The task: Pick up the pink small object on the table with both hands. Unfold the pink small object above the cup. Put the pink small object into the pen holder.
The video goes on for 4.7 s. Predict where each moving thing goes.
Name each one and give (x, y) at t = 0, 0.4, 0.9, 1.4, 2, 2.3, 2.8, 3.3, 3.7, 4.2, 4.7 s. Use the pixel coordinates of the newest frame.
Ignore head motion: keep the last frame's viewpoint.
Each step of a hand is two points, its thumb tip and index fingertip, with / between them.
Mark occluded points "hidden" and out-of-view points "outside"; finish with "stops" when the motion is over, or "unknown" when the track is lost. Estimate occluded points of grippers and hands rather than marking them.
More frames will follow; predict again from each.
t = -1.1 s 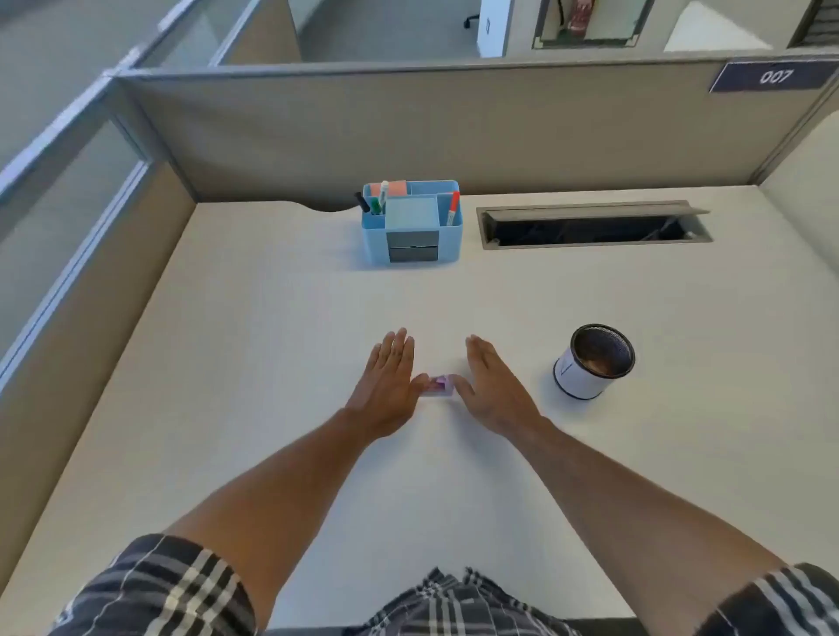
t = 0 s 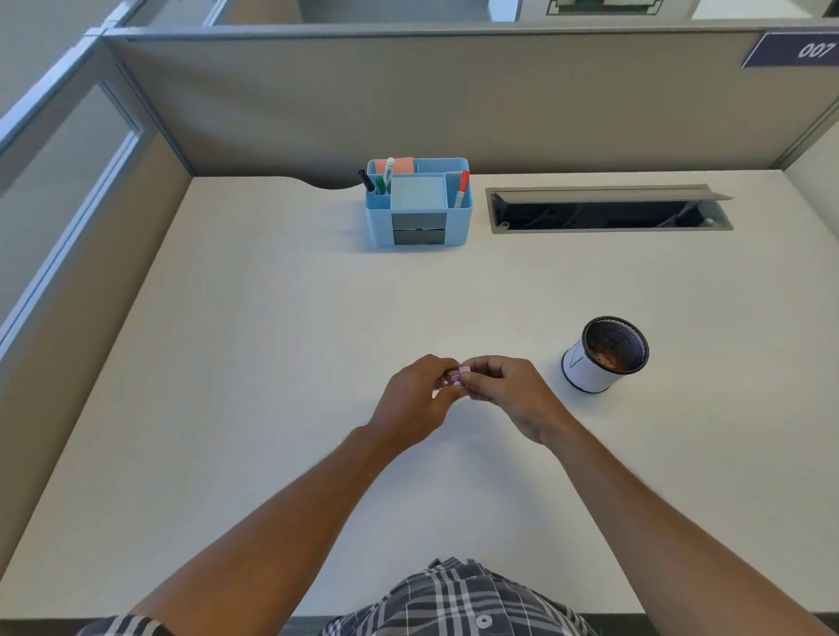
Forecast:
small translucent pink sharpener: (451, 378) (455, 376) (465, 371) (521, 346) (601, 327) (613, 329) (588, 319) (585, 323) stops
small pink cap: (464, 371) (470, 367) (482, 363) (560, 338) (668, 327) (668, 326) (655, 326) (626, 322) (619, 326) (618, 326) (611, 325)
left hand: (461, 387)/(457, 370) (467, 382)/(469, 370) (468, 381)/(475, 359) (510, 366)/(515, 344) (588, 330)/(604, 317) (609, 325)/(617, 312) (577, 320)/(582, 308) (570, 336)/(577, 318) (574, 338)/(586, 320) (568, 342)/(576, 324) (560, 339)/(575, 323)
right hand: (461, 375)/(457, 374) (466, 373)/(462, 372) (477, 366)/(473, 364) (558, 342)/(556, 341) (671, 329)/(672, 328) (671, 329)/(671, 329) (652, 332)/(651, 325) (626, 328)/(625, 316) (620, 330)/(615, 320) (618, 333)/(614, 325) (611, 331)/(606, 324)

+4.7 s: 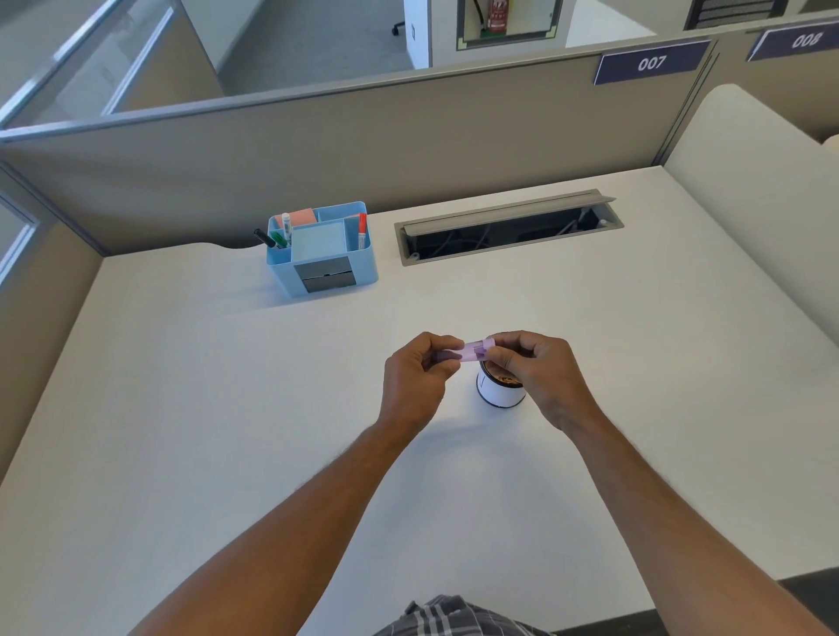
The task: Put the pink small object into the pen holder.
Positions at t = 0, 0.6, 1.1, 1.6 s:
small translucent pink sharpener: (468, 351) (407, 361) (324, 297) (320, 244)
small pink cap: (489, 345) (420, 354) (339, 292) (333, 242)
left hand: (449, 365)/(458, 348) (386, 375)/(402, 354) (310, 308)/(311, 291) (300, 253)/(308, 241)
right hand: (491, 350)/(485, 344) (421, 355)/(415, 356) (351, 409)/(367, 376) (355, 410)/(367, 378)

